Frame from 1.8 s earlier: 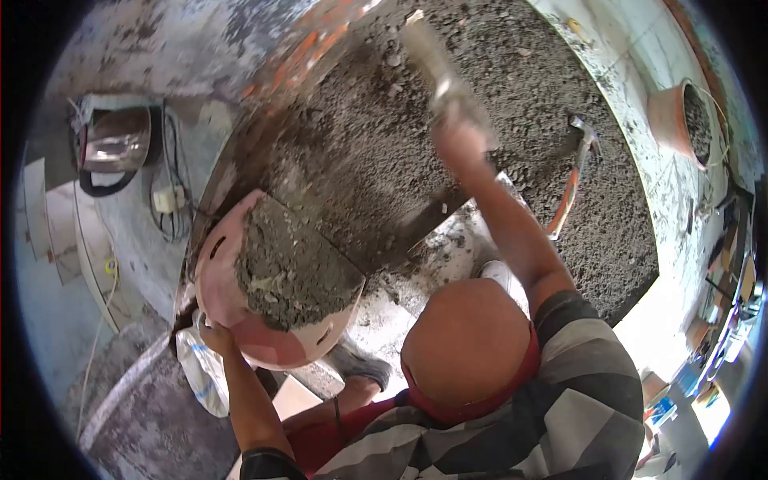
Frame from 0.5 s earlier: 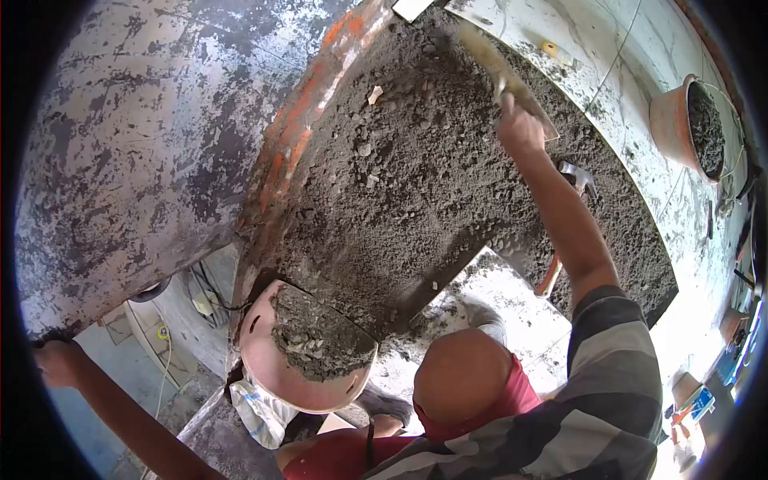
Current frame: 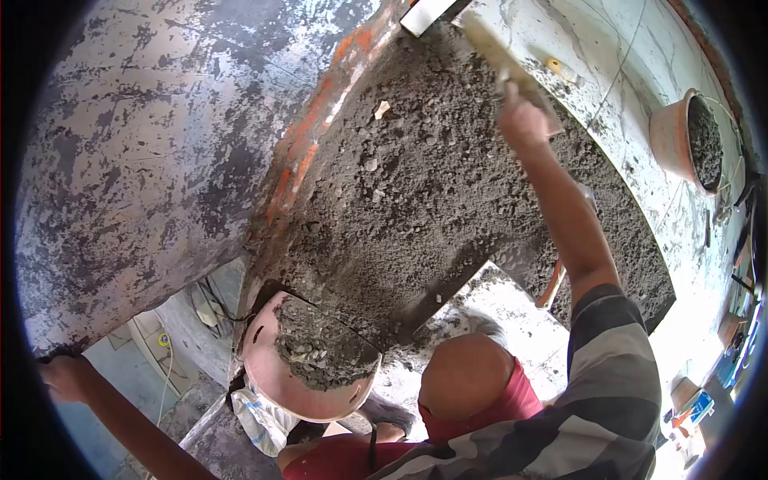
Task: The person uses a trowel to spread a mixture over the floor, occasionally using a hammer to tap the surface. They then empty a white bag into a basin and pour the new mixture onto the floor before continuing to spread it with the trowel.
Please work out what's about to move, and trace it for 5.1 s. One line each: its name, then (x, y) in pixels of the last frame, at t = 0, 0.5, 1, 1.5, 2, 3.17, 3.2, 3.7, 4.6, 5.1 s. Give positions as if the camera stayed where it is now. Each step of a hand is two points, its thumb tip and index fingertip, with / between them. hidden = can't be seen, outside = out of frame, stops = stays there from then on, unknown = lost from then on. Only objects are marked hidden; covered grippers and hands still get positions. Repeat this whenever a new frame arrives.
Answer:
rectangular trowel: (510, 72) (509, 79) (517, 51) (493, 62) (499, 67) (458, 95) (456, 100) (418, 161) (427, 131) (430, 142)
right hand: (508, 106)/(507, 99) (506, 104)/(506, 90) (525, 83)/(515, 69) (507, 95)/(503, 86) (513, 94)/(508, 85) (476, 134)/(471, 118) (472, 139)/(468, 124) (450, 186)/(434, 167) (434, 171)/(430, 154) (426, 187)/(425, 164)

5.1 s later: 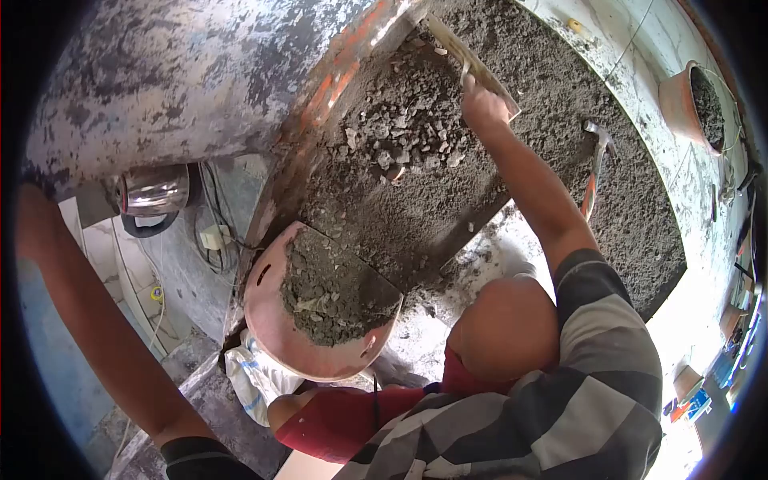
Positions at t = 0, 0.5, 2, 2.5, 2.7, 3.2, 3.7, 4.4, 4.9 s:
rectangular trowel: (472, 66) (469, 108) (469, 113) (406, 171) (414, 163) (421, 192) (357, 244) (367, 251) (372, 181)
right hand: (466, 106)/(465, 86) (462, 149)/(463, 141) (469, 149)/(470, 142) (413, 209)/(413, 195) (418, 206)/(422, 174) (410, 224)/(425, 205) (353, 286)/(359, 264) (374, 284)/(375, 267) (377, 225)/(378, 208)

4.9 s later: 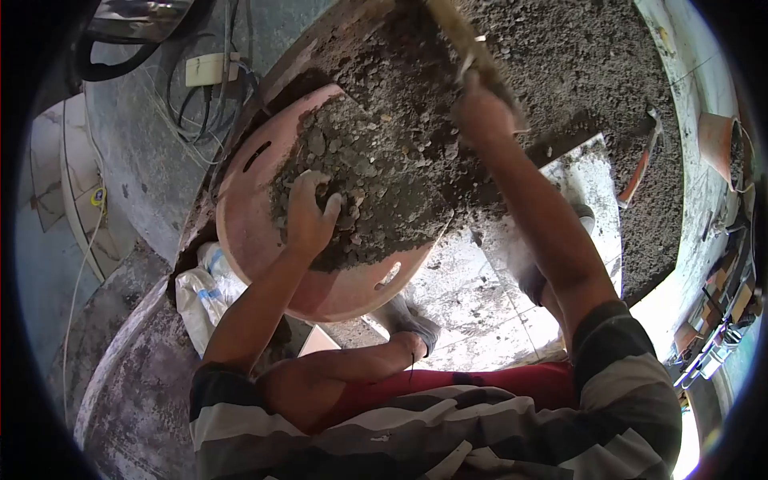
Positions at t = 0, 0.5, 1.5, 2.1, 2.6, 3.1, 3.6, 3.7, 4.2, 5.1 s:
rectangular trowel: (476, 58) (497, 118) (456, 120) (483, 108) (670, 138) (611, 110) (651, 114) (626, 98) (611, 94) (634, 77)
left hand: (338, 191)/(320, 172) (393, 80)/(384, 54) (403, 126)/(388, 103) (440, 131)/(425, 100) (447, 134)/(436, 106) (443, 122)/(426, 94) (463, 135)/(451, 110) (466, 137)/(453, 115) (460, 135)/(444, 108) unknown
right hand: (465, 111)/(468, 92) (499, 172)/(502, 153) (457, 164)/(460, 155) (493, 144)/(496, 125) (662, 170)/(671, 148) (613, 138)/(616, 131) (658, 127)/(654, 121) (638, 125)/(637, 119) (630, 110)/(628, 108) (650, 82)/(646, 91)

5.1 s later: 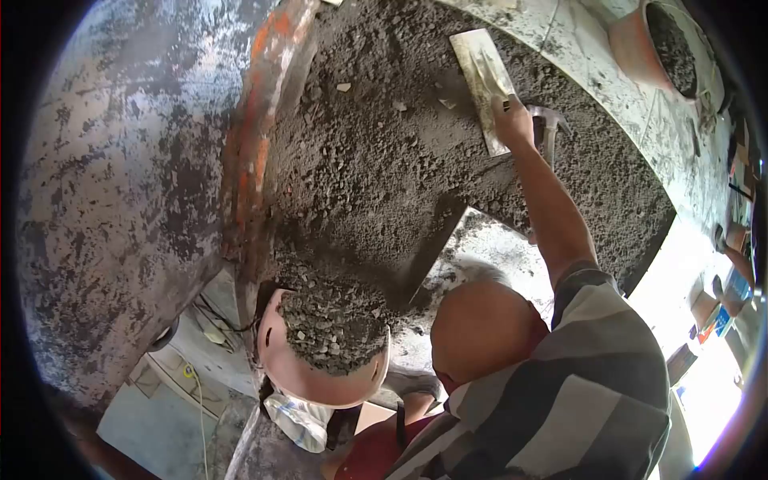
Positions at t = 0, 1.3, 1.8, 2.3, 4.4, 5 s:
rectangular trowel: (488, 91) (403, 131) (417, 136) (417, 136) hidden (607, 200)
claw hammer with orange handle: (550, 146) (550, 146) (548, 168) (339, 206) (361, 208) (361, 208)
right hand: (495, 95)/(507, 99) (411, 155)/(430, 147) (539, 173)/(555, 175) (358, 219)/(367, 204) unknown

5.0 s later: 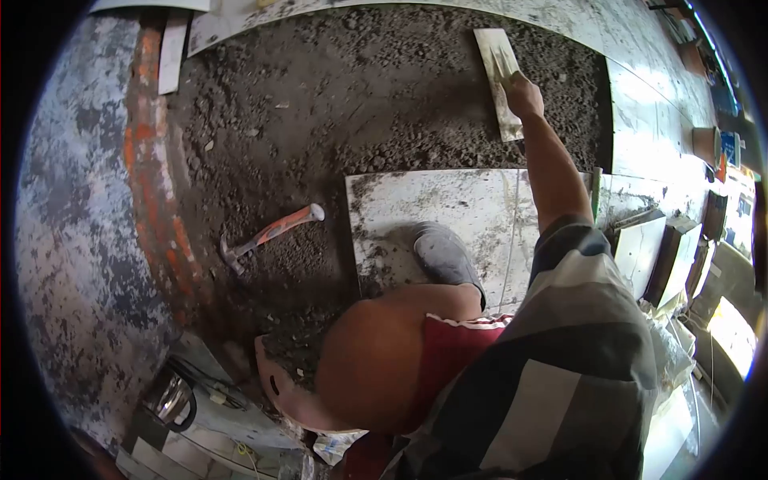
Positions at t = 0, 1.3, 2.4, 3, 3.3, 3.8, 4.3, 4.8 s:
rectangular trowel: (503, 83) hidden (382, 147) (268, 255) (255, 274) (294, 306) (293, 335) (314, 350)
pink plastic scoop basin: (294, 384) (294, 384) (294, 384) (294, 384) (294, 384) (310, 414) (317, 415) (323, 413)

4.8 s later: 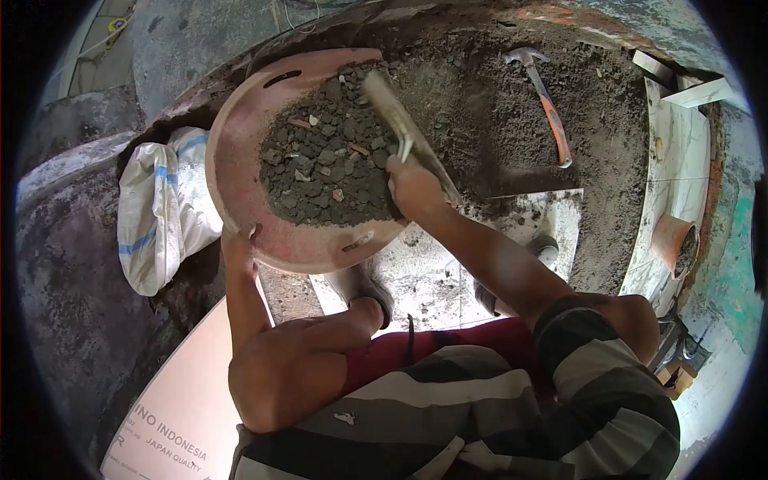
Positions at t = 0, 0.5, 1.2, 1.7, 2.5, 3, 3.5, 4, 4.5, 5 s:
rectangular trowel: (410, 137) (476, 94) (470, 61) stops
pink plastic scoop basin: (312, 161) (307, 168) (326, 166) (373, 147) (400, 155) (361, 170) (361, 170) (361, 170) (391, 159) (390, 164)
white sack with blue stripes: (166, 208) (166, 208) (166, 208) (166, 208) (166, 208) (178, 216) (207, 228) (221, 211) (233, 198) (233, 198)
left hand: (252, 225)/(243, 208) (223, 172)/(196, 156) (259, 103)/(239, 100) (269, 180)/(263, 182) (258, 205)/(246, 200) (209, 209)/(204, 206) (264, 238)/(256, 222) (211, 265)/(205, 259) (304, 192)/(302, 189) (319, 212)/(313, 211)
right hand: (394, 178)/(395, 170) (466, 122)/(476, 104) (387, 230)/(389, 220) (493, 194)/(495, 187) (487, 109)/(487, 103) (384, 114)/(384, 97) (247, 204)/(246, 175) (325, 114)/(338, 87) (488, 128)/(489, 135) (498, 133)/(505, 125)

